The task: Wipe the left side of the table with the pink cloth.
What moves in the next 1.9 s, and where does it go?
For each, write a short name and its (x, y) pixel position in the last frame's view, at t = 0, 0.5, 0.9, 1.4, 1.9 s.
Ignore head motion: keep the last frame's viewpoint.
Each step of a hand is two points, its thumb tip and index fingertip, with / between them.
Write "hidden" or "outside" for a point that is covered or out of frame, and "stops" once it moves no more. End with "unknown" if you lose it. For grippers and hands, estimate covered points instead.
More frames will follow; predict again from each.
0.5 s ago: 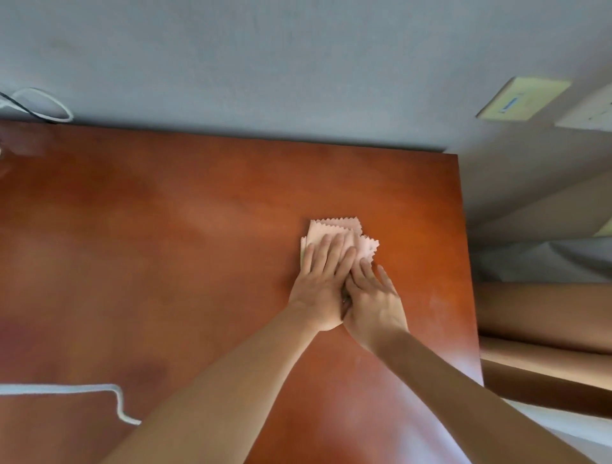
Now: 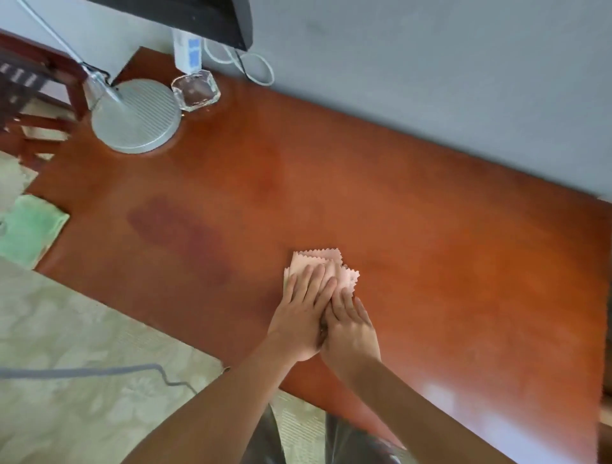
pink cloth: (319, 274) (169, 267) (138, 226) (101, 165) (85, 156)
left hand: (326, 318)/(329, 273) (176, 307)/(181, 267) (141, 261)/(148, 225) (101, 196)/(114, 164) (81, 194)/(93, 154)
right hand: (325, 335)/(329, 301) (168, 322)/(174, 280) (131, 275)/(143, 240) (92, 206)/(106, 180) (70, 195)/(88, 166)

